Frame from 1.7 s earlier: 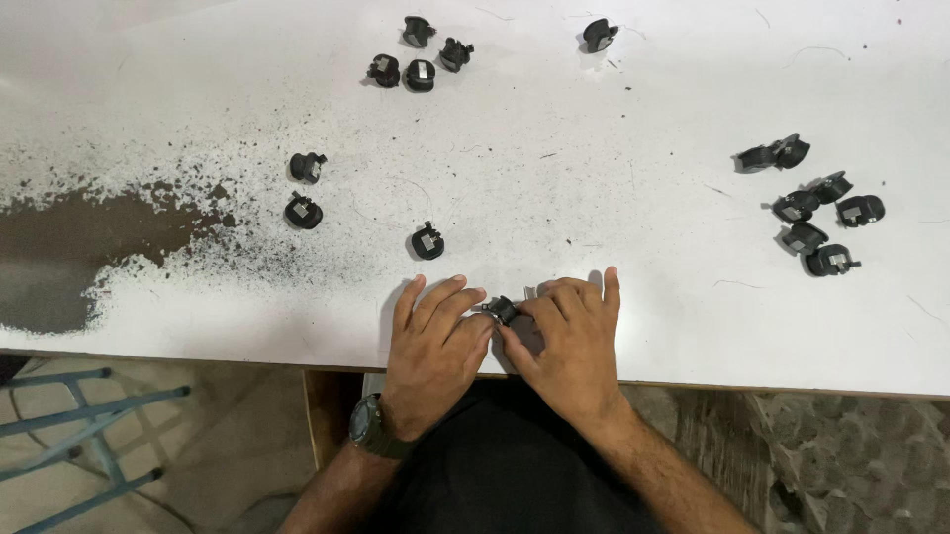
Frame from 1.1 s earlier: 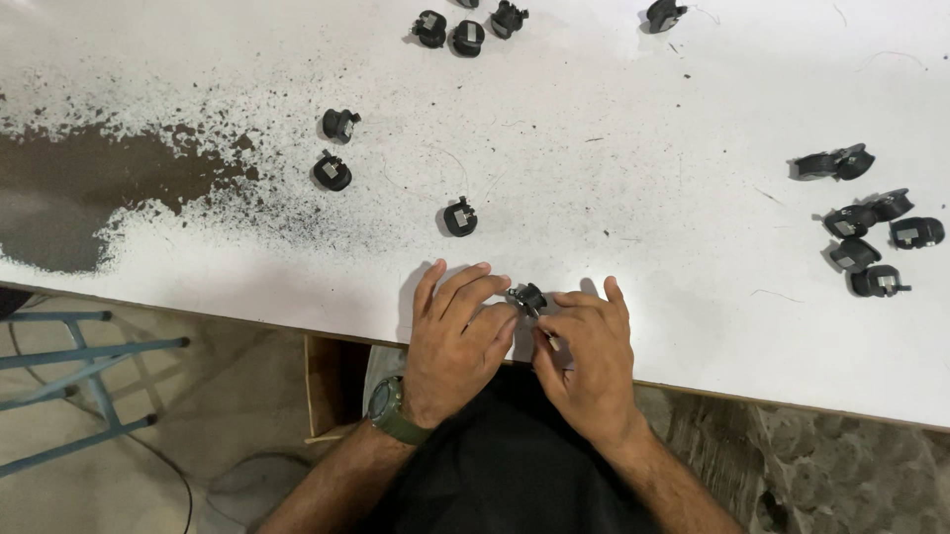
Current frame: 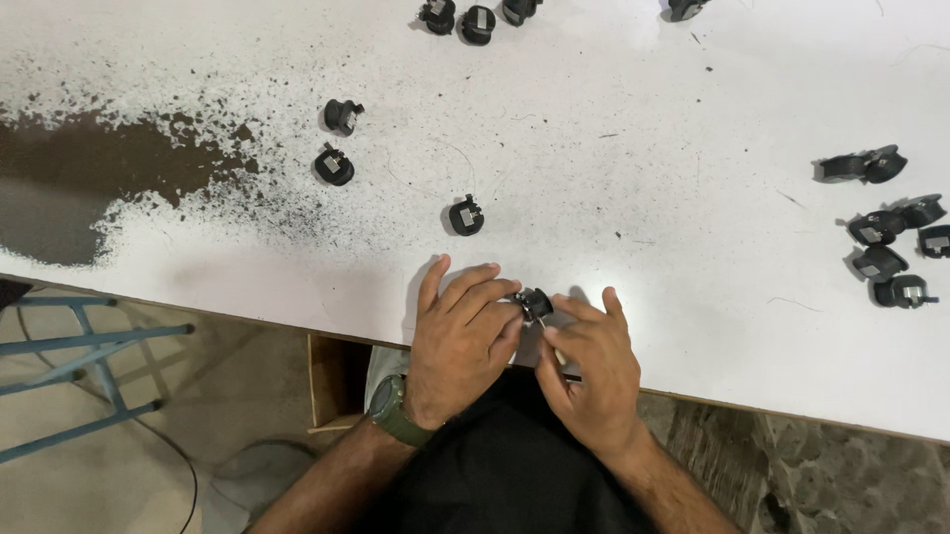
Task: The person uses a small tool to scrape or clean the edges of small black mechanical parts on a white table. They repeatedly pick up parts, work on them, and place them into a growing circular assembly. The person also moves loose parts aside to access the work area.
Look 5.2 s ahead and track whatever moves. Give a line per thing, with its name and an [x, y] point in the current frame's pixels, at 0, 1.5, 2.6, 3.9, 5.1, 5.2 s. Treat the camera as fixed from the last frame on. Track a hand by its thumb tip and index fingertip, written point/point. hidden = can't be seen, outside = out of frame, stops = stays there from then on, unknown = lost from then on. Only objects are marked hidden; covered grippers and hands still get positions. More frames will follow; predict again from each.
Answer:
small black round part: [534, 304] [533, 313] [533, 317] [627, 253] stops
small black round part: [466, 218] [466, 218] [466, 218] [530, 285] [540, 319] [540, 317]
small metal-tipped hand tool: [560, 355] [560, 297] [567, 320] [576, 295] [558, 363] [557, 361]
left hand: [518, 319]/[514, 319] [506, 313]/[509, 300] [507, 331]/[499, 329] [543, 304]/[521, 265] [518, 338]/[517, 328] [519, 336]/[518, 326]
right hand: [542, 344]/[550, 332] [527, 335]/[542, 300] [542, 345]/[549, 327] [533, 346]/[556, 296] [543, 352]/[551, 341] [543, 352]/[551, 340]

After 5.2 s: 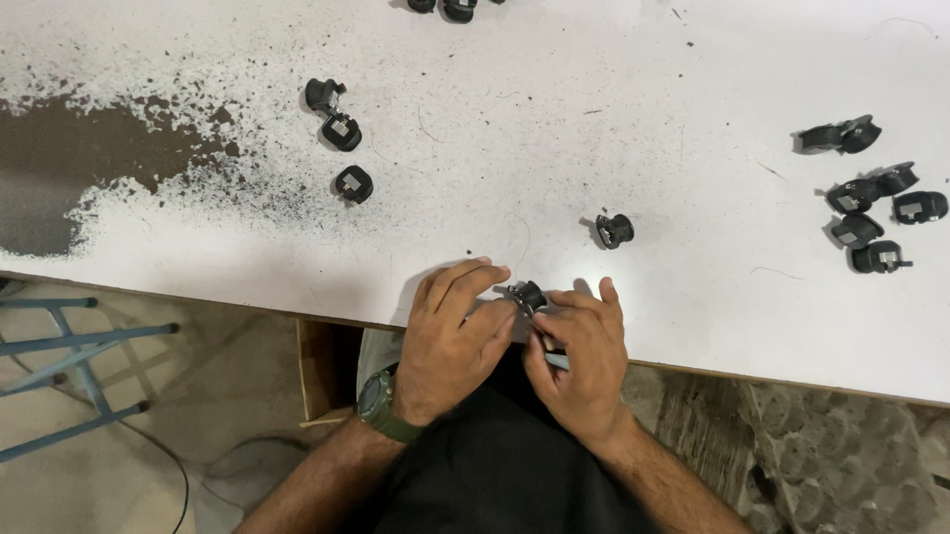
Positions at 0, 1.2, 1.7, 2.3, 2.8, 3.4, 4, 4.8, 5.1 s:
small black round part: [530, 297] [525, 296] [521, 283] [514, 295] [514, 303] [522, 301] [549, 285] [655, 266] [655, 266]
small black round part: [353, 184] [353, 184] [353, 184] [353, 184] [353, 184] [353, 184] [353, 184] [531, 296] [530, 303]
small metal-tipped hand tool: [548, 341] [541, 346] [566, 285] [547, 283] [541, 284] [543, 337] [567, 322] [554, 278] [557, 287]
left hand: [509, 318]/[508, 308] [507, 316]/[511, 307] [496, 292]/[492, 273] [483, 308]/[484, 301] [491, 301]/[489, 299] [501, 305]/[493, 310] [525, 312]/[521, 305] [504, 315]/[519, 294] [505, 323]/[508, 309]
right hand: [534, 333]/[541, 320] [531, 334]/[528, 326] [540, 314]/[549, 288] [512, 319]/[527, 287] [512, 326]/[526, 292] [529, 338]/[537, 322] [553, 312]/[555, 301] [528, 323]/[539, 282] [523, 322]/[545, 299]

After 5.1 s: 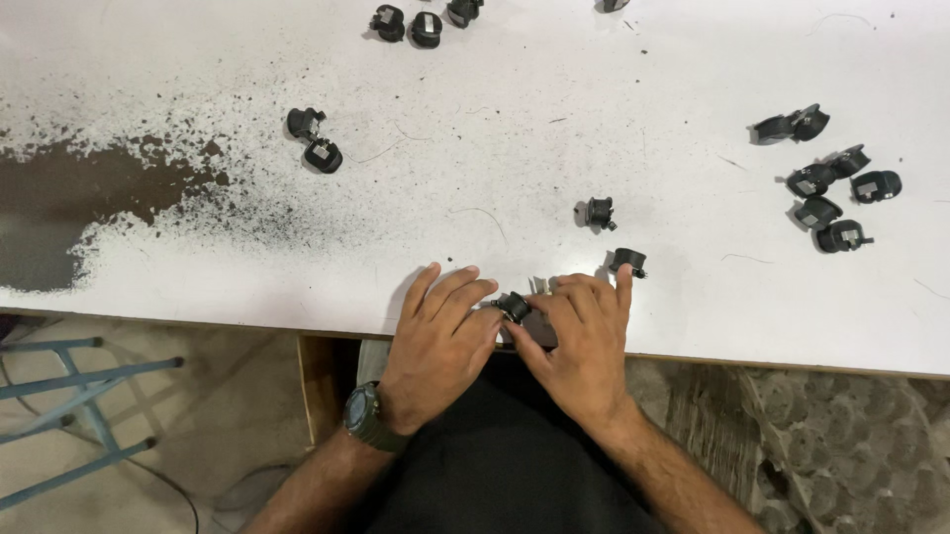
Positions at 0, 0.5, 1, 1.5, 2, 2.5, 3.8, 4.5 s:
small metal-tipped hand tool: [543, 291] [544, 355] [539, 354] [536, 358] [544, 354] [547, 336] [537, 290] [537, 358]
left hand: [495, 329]/[496, 314] [497, 332]/[497, 324] [506, 327]/[500, 325] [504, 329]/[502, 327] [506, 328]/[508, 323] [498, 322]/[492, 298] [483, 323]/[476, 321] [495, 333]/[489, 327]
right hand: [513, 327]/[532, 303] [525, 340]/[531, 329] [522, 344]/[527, 335] [523, 349]/[523, 344] [530, 343]/[531, 338] [539, 336]/[523, 328] [515, 334]/[522, 298] [526, 353]/[527, 342]

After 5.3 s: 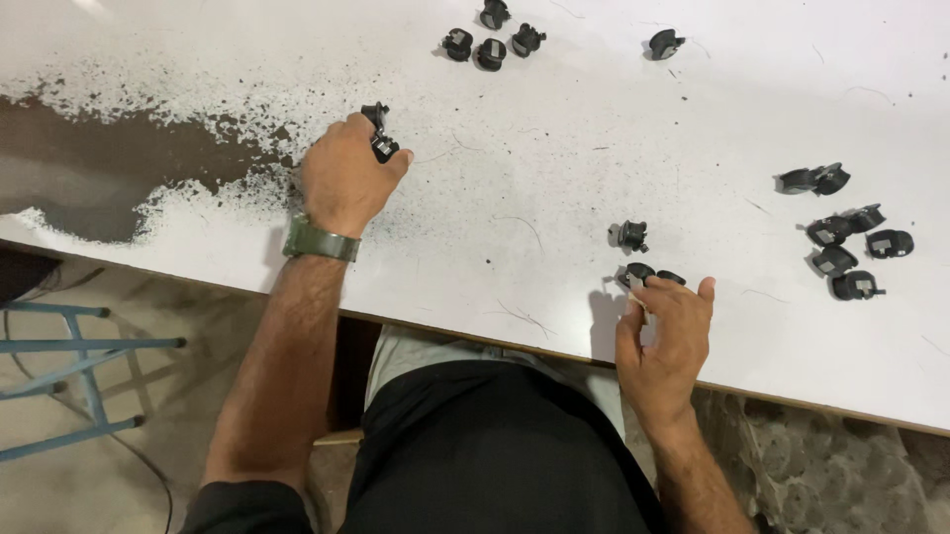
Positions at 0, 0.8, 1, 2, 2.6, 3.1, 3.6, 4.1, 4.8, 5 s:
small black round part: [384, 147] [525, 313] [521, 313] [523, 316] [523, 316] [523, 318] [525, 313] [518, 323] [530, 322] [534, 324]
small metal-tipped hand tool: [640, 304] [544, 302] [549, 306] [549, 366] [548, 371] [543, 368] [561, 300] [542, 308] [545, 363] [551, 367]
left hand: [408, 157]/[367, 133] [499, 337]/[513, 293] [507, 330]/[510, 309] [510, 339]/[508, 335] [509, 332]/[509, 328] [510, 337]/[512, 329] [499, 330]/[499, 298] [504, 334]/[505, 321] [510, 337]/[504, 334] [515, 340]/[507, 340]
right hand: [634, 309]/[637, 293] [516, 334]/[535, 306] [518, 336]/[539, 315] [531, 354]/[534, 342] [533, 358]/[538, 353] [532, 354]/[530, 347] [532, 345]/[549, 309] [516, 347]/[527, 316] [533, 365]/[543, 349] [537, 362]/[541, 347]

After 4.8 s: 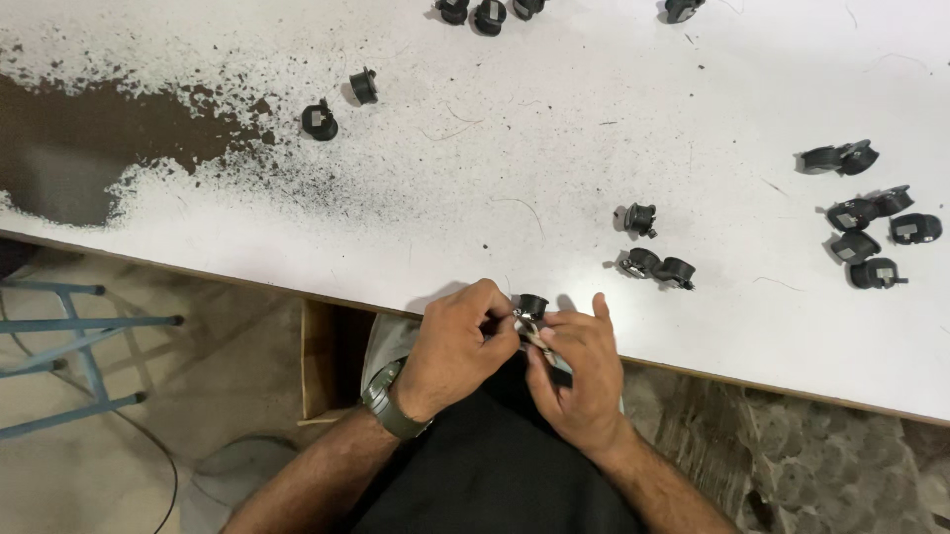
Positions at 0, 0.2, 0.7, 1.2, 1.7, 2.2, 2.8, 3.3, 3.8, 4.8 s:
small black round part: [530, 309] [532, 310] [578, 278] [616, 258] stops
small black round part: [319, 122] [319, 122] [319, 122] [376, 149] [533, 294] [540, 303] [539, 302] [539, 299] [536, 303] [519, 285]
small metal-tipped hand tool: [545, 349] [551, 353] [595, 321] [577, 301] [564, 277] [566, 286] [574, 346] [555, 350] [551, 348] [551, 321]
left hand: [508, 322]/[503, 320] [513, 325]/[505, 325] [533, 295]/[528, 288] [390, 163]/[376, 141] [527, 324]/[511, 277] [518, 323]/[520, 309] [527, 330]/[518, 305] [515, 320]/[517, 314] [514, 319]/[512, 315] [505, 303]/[499, 291]
right hand: [533, 350]/[543, 336] [536, 347]/[541, 333] [580, 313]/[585, 300] [572, 326]/[558, 309] [535, 316]/[545, 278] [535, 326]/[550, 292] [555, 340]/[583, 325] [541, 336]/[549, 327] [537, 338]/[545, 333] [547, 334]/[541, 324]

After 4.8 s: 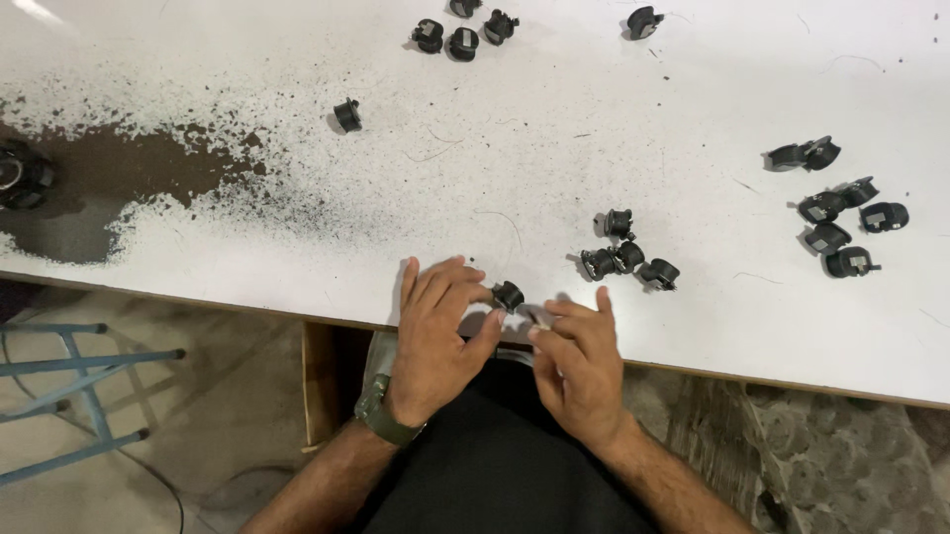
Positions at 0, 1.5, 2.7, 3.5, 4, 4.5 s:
small black round part: [508, 295] [509, 315] [505, 326] [503, 325] [502, 327] [516, 320]
small metal-tipped hand tool: [543, 329] [534, 298] [523, 303] [526, 305] [525, 304] [539, 299]
left hand: [497, 314]/[491, 303] [485, 335]/[481, 322] [496, 311]/[496, 303] [475, 336]/[475, 330] [481, 324]/[477, 319] [495, 328]/[487, 324]
right hand: [541, 342]/[533, 332] [507, 331]/[520, 305] [502, 347]/[513, 315] [499, 343]/[517, 320] [500, 346]/[514, 317] [514, 337]/[527, 309]

